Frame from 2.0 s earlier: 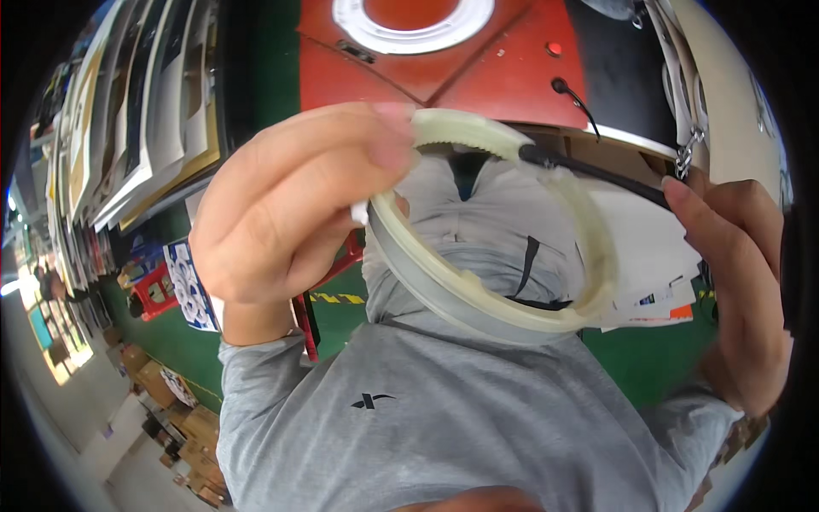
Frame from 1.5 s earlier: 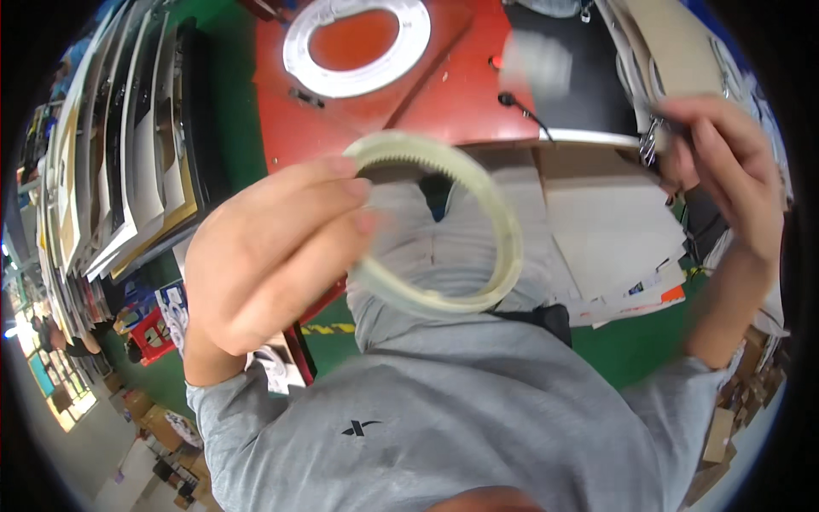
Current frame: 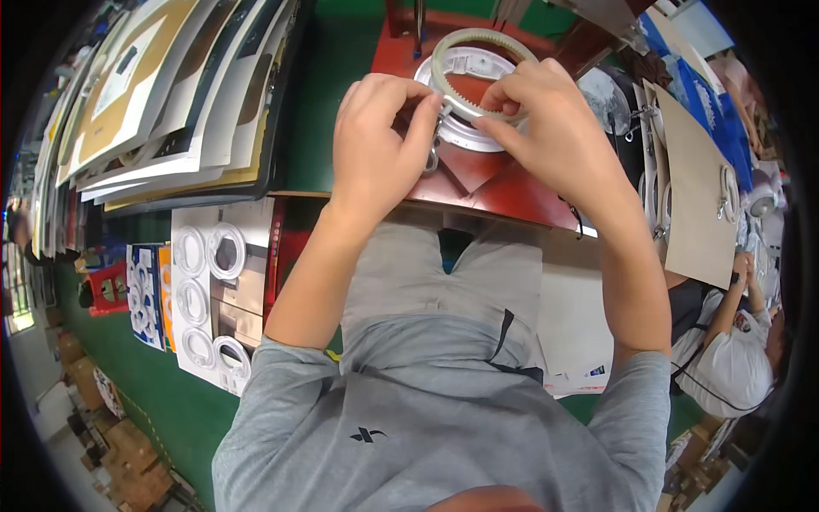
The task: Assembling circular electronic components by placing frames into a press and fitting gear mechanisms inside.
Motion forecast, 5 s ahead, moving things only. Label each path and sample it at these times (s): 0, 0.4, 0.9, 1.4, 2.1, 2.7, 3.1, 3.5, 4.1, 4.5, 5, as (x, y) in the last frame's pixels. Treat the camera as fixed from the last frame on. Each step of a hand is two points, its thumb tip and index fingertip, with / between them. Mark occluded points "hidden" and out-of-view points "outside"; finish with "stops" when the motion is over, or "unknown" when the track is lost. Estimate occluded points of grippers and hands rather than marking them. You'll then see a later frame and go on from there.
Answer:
translucent toothed ring with gray strap: (486, 74) (490, 79) (508, 81) (500, 76) (485, 81) (485, 81) (485, 81) (481, 80) stops
left hand: (433, 103)/(425, 102) (450, 103)/(447, 88) (524, 120)/(505, 80) (528, 110)/(505, 77) (369, 120)/(359, 98) (366, 120)/(364, 99) (385, 113)/(372, 84) (453, 129)/(462, 120) (431, 130)/(433, 119) (427, 145)/(435, 129) (425, 155)/(444, 128)
right hand: (490, 121)/(500, 106) (708, 86)/(706, 70) (748, 130)/(747, 123) (707, 77)/(705, 71) (569, 194)/(568, 159) (566, 208)/(573, 153) (552, 145)/(547, 125) (518, 127)/(509, 110) (494, 127)/(487, 109) (496, 131)/(488, 110) (504, 130)/(490, 109)

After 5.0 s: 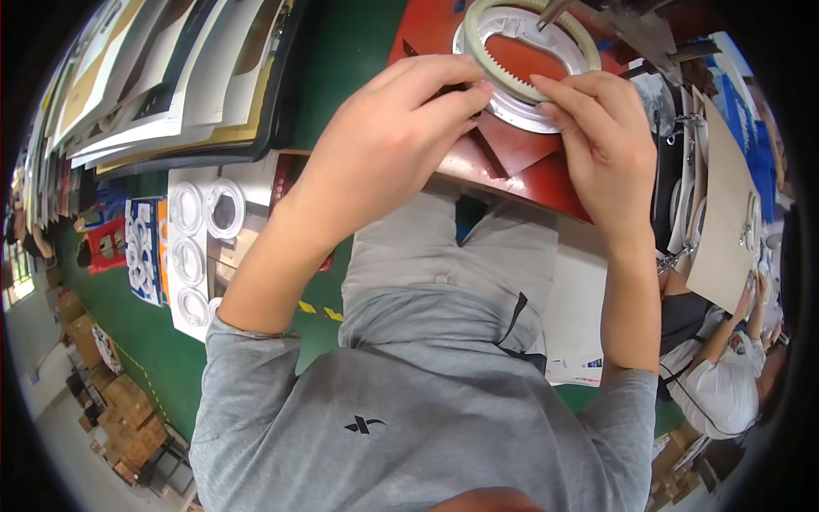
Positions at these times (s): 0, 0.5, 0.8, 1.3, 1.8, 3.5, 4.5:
translucent toothed ring with gray strap: (531, 49) (532, 68) (528, 69) (529, 65) (521, 75) (552, 145) (735, 274)
white circular housing: (517, 70) (517, 70) (517, 70) (517, 70) (517, 70) (549, 142) (734, 272)
left hand: (461, 124)/(488, 96) (458, 125)/(473, 89) (458, 90)/(459, 69) (472, 47)/(483, 28) (475, 51)/(489, 38) (483, 145)/(493, 137) (551, 256)/(561, 248)
right hand: (554, 109)/(543, 84) (528, 124)/(524, 102) (527, 122)/(521, 97) (527, 127)/(523, 102) (529, 76)/(565, 36) (737, 196)/(720, 160) (738, 289)/(720, 296)

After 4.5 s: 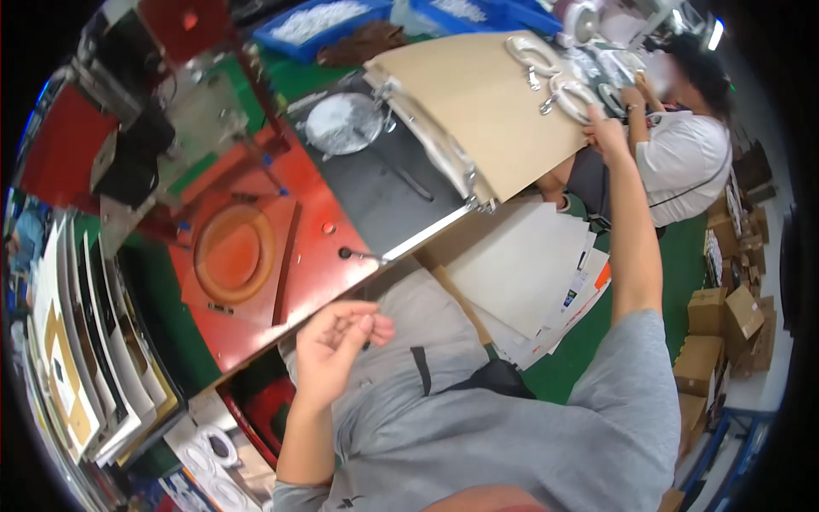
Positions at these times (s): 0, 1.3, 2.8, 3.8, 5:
white circular housing: hidden hidden (229, 412) (237, 252) (237, 252)
left hand: (367, 321)/(374, 306) (218, 405)/(306, 312) (208, 437)/(189, 418) (61, 379)/(42, 365) (233, 413)/(248, 435)
right hand: (592, 106)/(589, 131) (324, 262)/(292, 241) (332, 367)/(327, 367) (307, 332)/(270, 300) (324, 441)/(316, 439)

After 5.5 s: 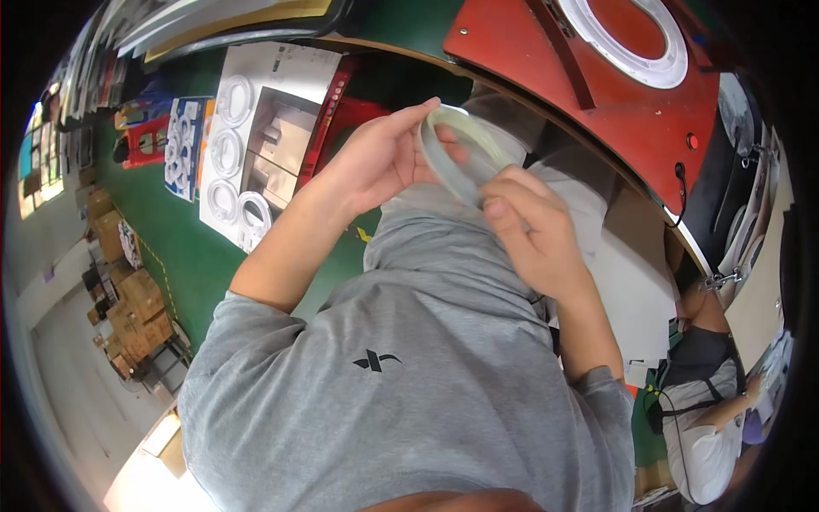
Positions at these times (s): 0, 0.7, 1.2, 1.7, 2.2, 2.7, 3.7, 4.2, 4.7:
black grease brush: (732, 192) (732, 192) (732, 192) (732, 192) (745, 147) (754, 147) (687, 181) (694, 313) (781, 261)
translucent toothed ring with gray strap: (467, 157) (551, 175) (614, 212) (615, 181) (592, 144) (590, 149) (678, 266) (640, 266) (596, 281)
left hand: (429, 94)/(445, 130) (473, 164)/(498, 126) (533, 186)/(558, 148) (545, 157)/(558, 119) (526, 123)/(539, 91) (523, 126)/(539, 95) (622, 136)/(665, 101) (589, 192)/(647, 165) (571, 186)/(571, 93)
right hand: (477, 209)/(473, 198) (660, 195)/(585, 206) (680, 217)/(639, 243) (726, 197)/(700, 187) (739, 171)/(741, 179) (753, 174)/(755, 179) (721, 274)/(736, 252) (717, 360)/(735, 328) (775, 299)/(775, 263)

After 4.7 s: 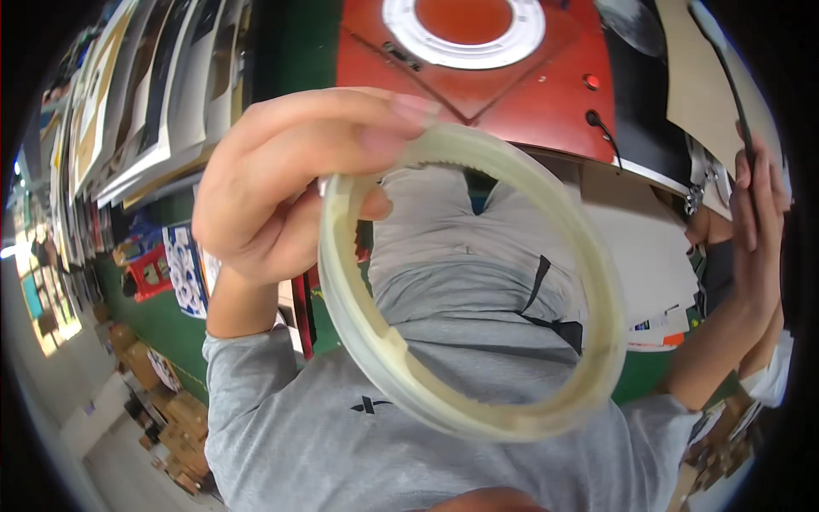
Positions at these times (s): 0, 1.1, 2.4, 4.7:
black grease brush: (741, 118) (641, 65) (637, 81) (637, 81)
translucent toothed ring with gray strap: (471, 282) (475, 243) outside outside
left hand: (404, 222)/(374, 150) (388, 206)/(381, 171) outside/(391, 8) (389, 30)/outside
right hand: (755, 160)/(736, 126) (649, 101)/(646, 90) (455, 51)/(471, 29) unknown

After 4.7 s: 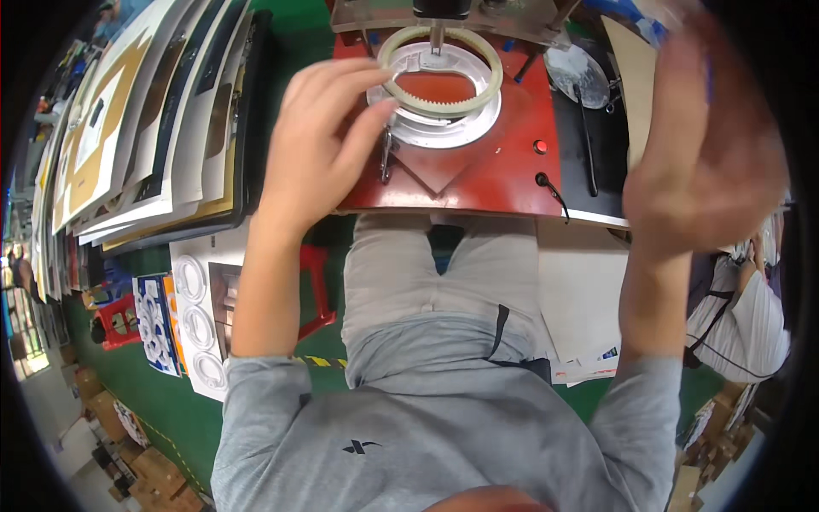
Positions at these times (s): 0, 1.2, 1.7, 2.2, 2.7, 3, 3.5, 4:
translucent toothed ring with gray strap: (440, 70) (437, 66) (437, 67) (436, 68) (434, 68) (438, 66) (436, 83) (437, 87)
left hand: (378, 106)/(382, 76) (420, 123)/(423, 110) (398, 129)/(400, 118) (396, 129)/(398, 116) (389, 150)/(403, 130) (395, 151)/(403, 123) (390, 156)/(390, 124) (393, 95)/(375, 88)

